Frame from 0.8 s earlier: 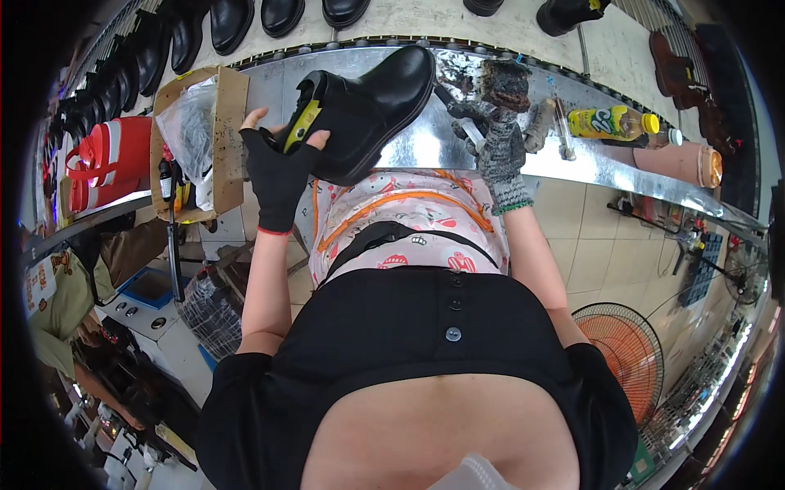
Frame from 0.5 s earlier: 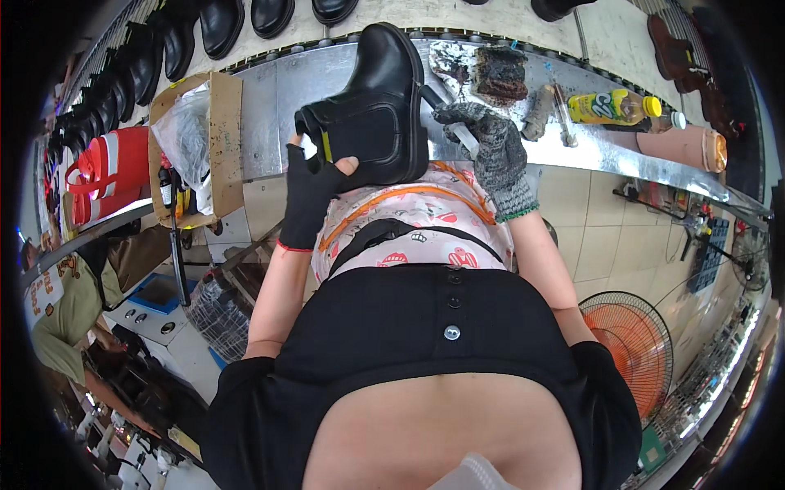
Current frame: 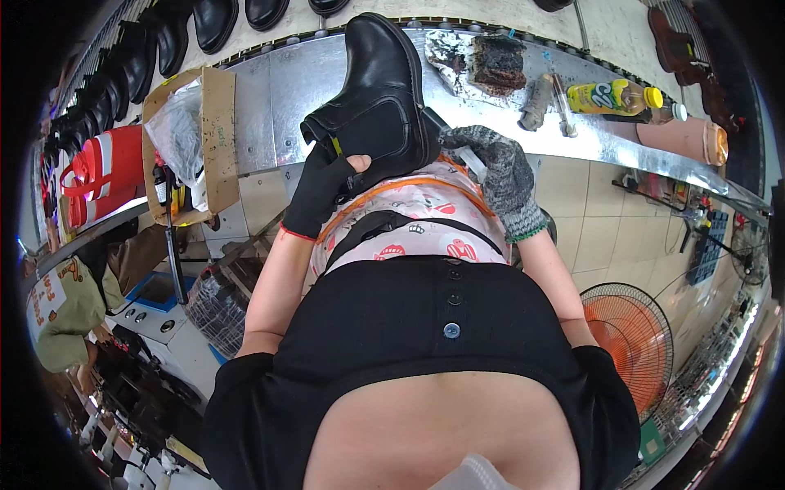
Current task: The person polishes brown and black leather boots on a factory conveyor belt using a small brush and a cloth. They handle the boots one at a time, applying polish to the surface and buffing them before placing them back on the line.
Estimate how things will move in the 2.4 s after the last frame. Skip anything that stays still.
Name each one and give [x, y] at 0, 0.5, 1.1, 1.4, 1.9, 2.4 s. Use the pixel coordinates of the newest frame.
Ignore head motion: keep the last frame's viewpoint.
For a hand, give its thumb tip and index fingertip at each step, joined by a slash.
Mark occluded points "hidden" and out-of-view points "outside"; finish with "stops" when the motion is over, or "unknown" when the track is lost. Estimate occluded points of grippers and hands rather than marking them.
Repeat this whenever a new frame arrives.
black leather ankle boot: [374, 110] [385, 101] [386, 82] [384, 50] outside outside
small polish brush: [456, 143] [482, 170] [501, 169] [522, 127] [496, 118] [498, 122]
left hand: [364, 157]/[363, 132] [375, 135]/[377, 119] [356, 104]/[377, 100] [351, 66]/[369, 61] outside outside
right hand: [465, 151]/[455, 139] [497, 188]/[483, 171] [518, 185]/[502, 170] [514, 148]/[529, 120] [478, 132]/[481, 120] [481, 135]/[476, 125]

